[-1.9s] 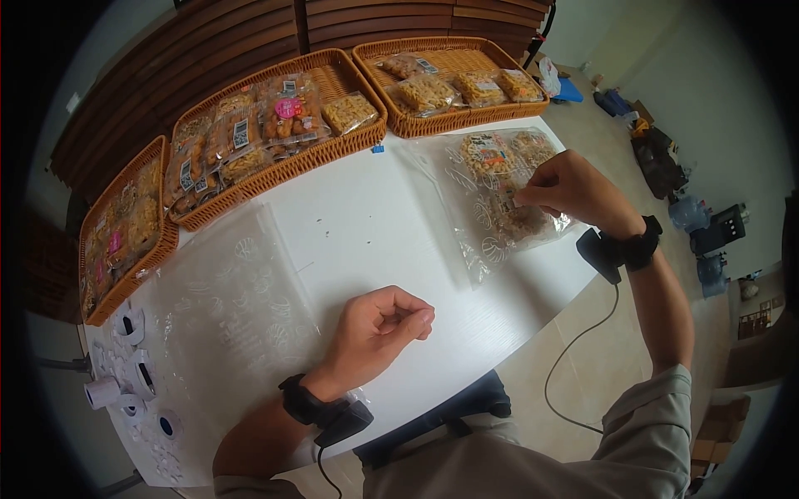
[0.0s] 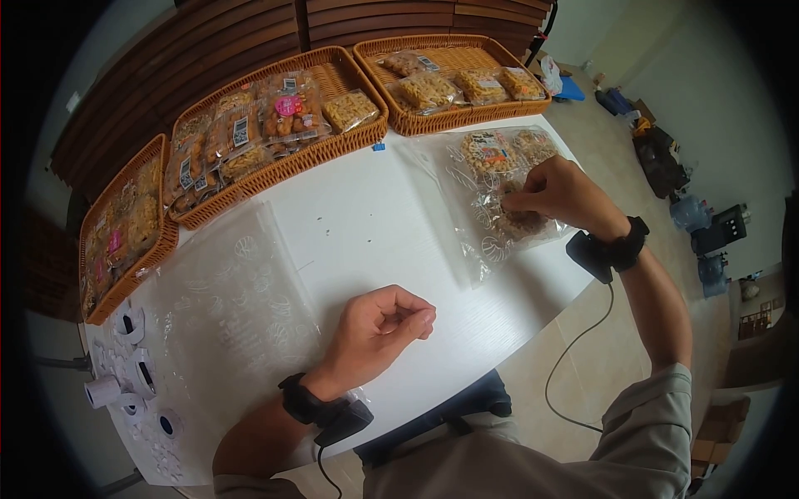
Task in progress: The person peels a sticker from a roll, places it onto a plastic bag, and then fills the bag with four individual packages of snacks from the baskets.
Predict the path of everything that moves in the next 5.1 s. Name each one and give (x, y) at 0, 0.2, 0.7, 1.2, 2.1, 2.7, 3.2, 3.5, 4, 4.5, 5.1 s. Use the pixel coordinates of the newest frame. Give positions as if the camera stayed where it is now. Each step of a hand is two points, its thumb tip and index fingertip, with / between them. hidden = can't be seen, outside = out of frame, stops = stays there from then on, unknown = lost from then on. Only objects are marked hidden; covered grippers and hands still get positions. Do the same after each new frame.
left hand: (423, 317)/(429, 317) (423, 317)/(429, 317) (424, 317)/(428, 318) (424, 316)/(428, 317) (426, 318)/(430, 317) (426, 316)/(428, 316) (426, 316)/(429, 315) (427, 318)/(429, 317) (425, 319)/(426, 320) (428, 328)/(419, 342) (415, 312)/(400, 348)
right hand: (511, 204)/(530, 207) (512, 204)/(532, 209) (512, 203)/(530, 211) (518, 203)/(537, 209) (515, 205)/(536, 213) outside outside outside unknown

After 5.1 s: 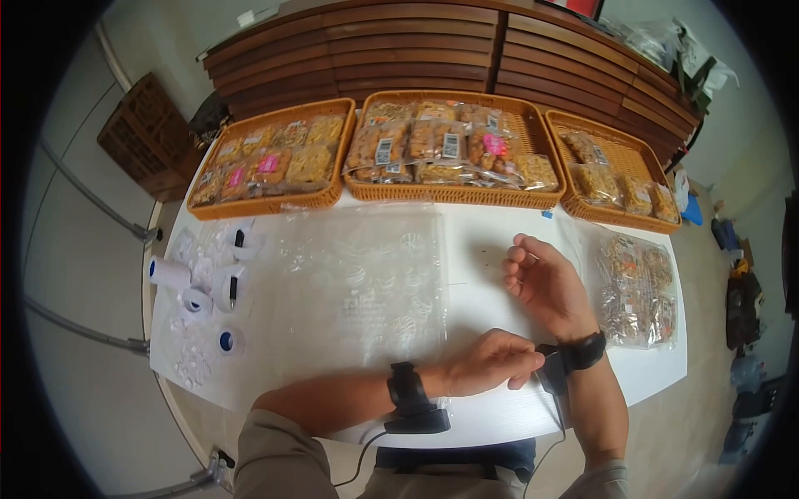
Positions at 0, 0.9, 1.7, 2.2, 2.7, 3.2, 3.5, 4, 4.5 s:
left hand: (540, 359)/(514, 382) (531, 352)/(510, 375) (529, 354)/(509, 371) (529, 352)/(511, 372) (533, 438)/(510, 426) (533, 441)/(519, 433) (501, 406)/(493, 400) (532, 145)/(521, 148) (575, 145)/(581, 136)
right hand: (531, 238)/(517, 242) (529, 231)/(519, 231) (575, 218)/(568, 214) (573, 222)/(567, 216) (513, 258)/(460, 266) (472, 297)/(435, 300) (476, 290)/(441, 295) (521, 236)/(507, 239) (528, 231)/(518, 235)

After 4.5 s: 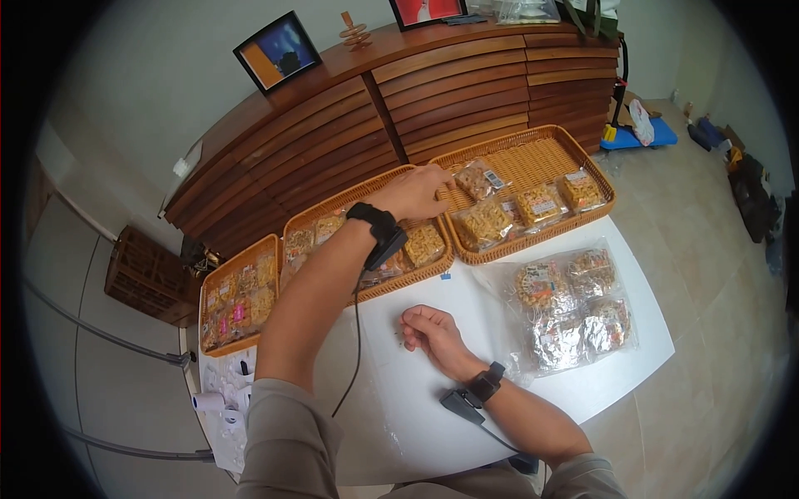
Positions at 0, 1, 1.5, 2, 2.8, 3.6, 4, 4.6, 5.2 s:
brown snack packet with barcode label: (478, 180) (487, 184) (477, 168) (382, 190) (352, 240) (363, 242) (368, 248) (376, 249) (365, 250)
left hand: (442, 204)/(449, 187) (474, 193)/(500, 177) (470, 186)/(483, 154) (380, 200)/(398, 167) (331, 251)/(364, 232) (361, 276)/(359, 211) (362, 274)/(376, 205) (373, 280)/(386, 213) (353, 306)/(359, 262)

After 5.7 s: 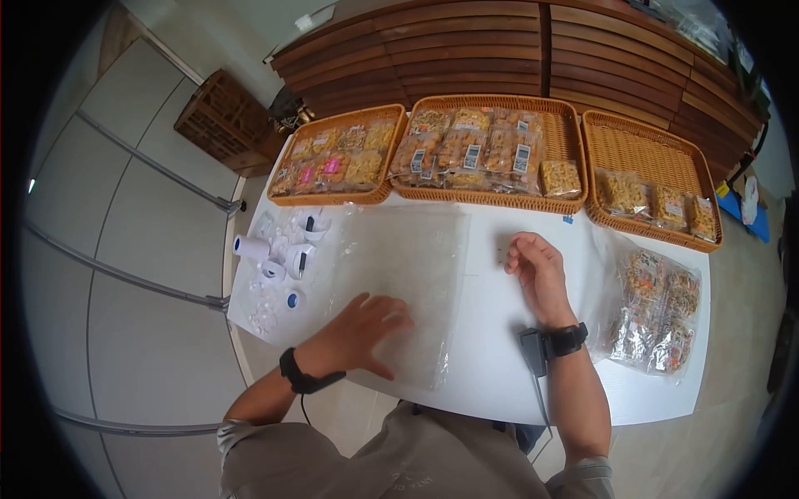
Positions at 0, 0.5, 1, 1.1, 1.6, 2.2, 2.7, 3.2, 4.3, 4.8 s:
empty clear printed plastic bag: (393, 287) (393, 287) (393, 287) (393, 287) (394, 289) (424, 298) (438, 279) (421, 270) (425, 188) (479, 153)
left hand: (391, 368)/(408, 323) (403, 364)/(407, 345) (450, 293)/(424, 290) (458, 272)/(432, 274) (437, 259)/(425, 266) (395, 314)/(408, 319) (389, 198)/(400, 221) (353, 196)/(359, 205) (346, 121)/(357, 90) (439, 20)/outside

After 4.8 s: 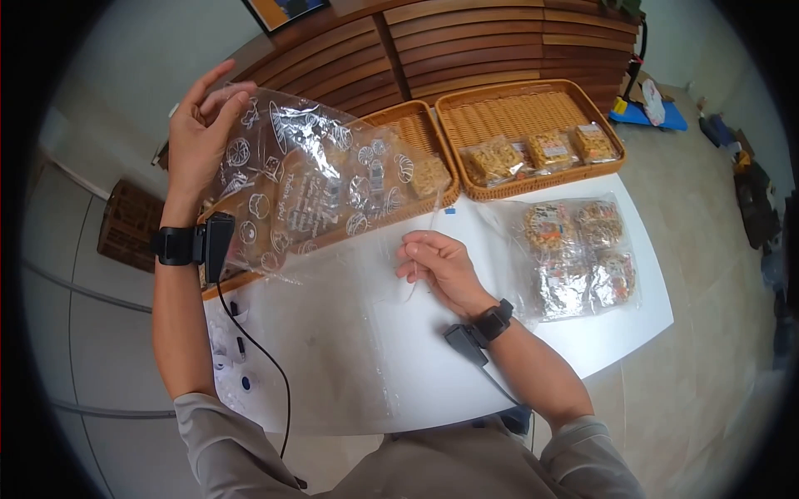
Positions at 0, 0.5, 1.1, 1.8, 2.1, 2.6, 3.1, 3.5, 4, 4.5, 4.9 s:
empty clear printed plastic bag: (327, 193) (392, 172) (375, 185) (368, 198) (376, 205) (410, 209) (399, 250) (430, 311) (411, 332) (427, 322) (418, 326)
left hand: (243, 96)/(233, 67) (324, 215)/(310, 184) (369, 259)/(376, 258) (359, 256)/(366, 251) (369, 262)/(374, 258) (361, 257)/(372, 254) (350, 254)/(368, 252) (334, 249)/(360, 247) (326, 247)/(356, 236) (336, 250)/(343, 228) (360, 254)/(357, 232)
right hand: (412, 247)/(401, 240) (431, 230)/(430, 225) (418, 237)/(416, 228) (428, 236)/(427, 208) (424, 239)/(426, 211) (427, 261)/(425, 215) (467, 287)/(455, 251) (443, 357)/(416, 340) (472, 407)/(456, 391) (471, 396)/(462, 363) (468, 402)/(452, 365)

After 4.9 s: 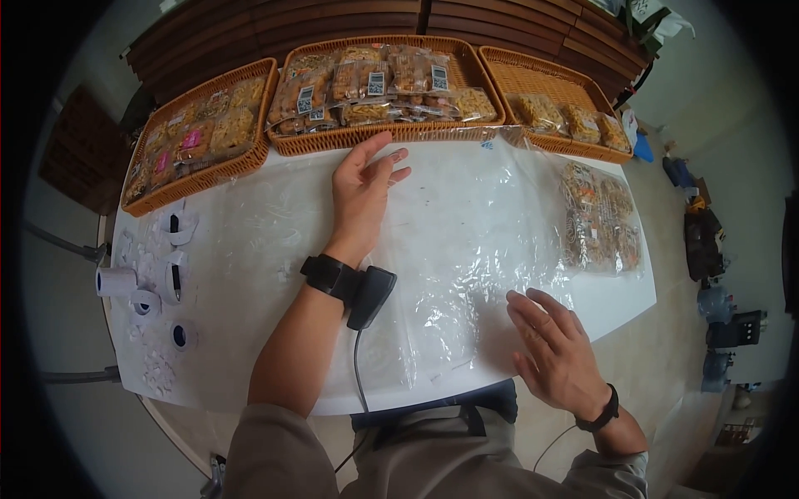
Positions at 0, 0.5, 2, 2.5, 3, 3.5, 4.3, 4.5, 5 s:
yellow snack packet: (538, 112) (538, 112) (536, 109) (532, 98) (546, 96) (536, 88) (507, 183) (492, 257) (501, 254)
right hand: (517, 357)/(514, 306) (596, 261)/(585, 235) (523, 99)/(531, 109) (522, 93)/(524, 101) (549, 91)/(547, 85) (534, 96)/(542, 63) (503, 210)/(509, 132) (501, 280)/(499, 208) (503, 274)/(511, 210)

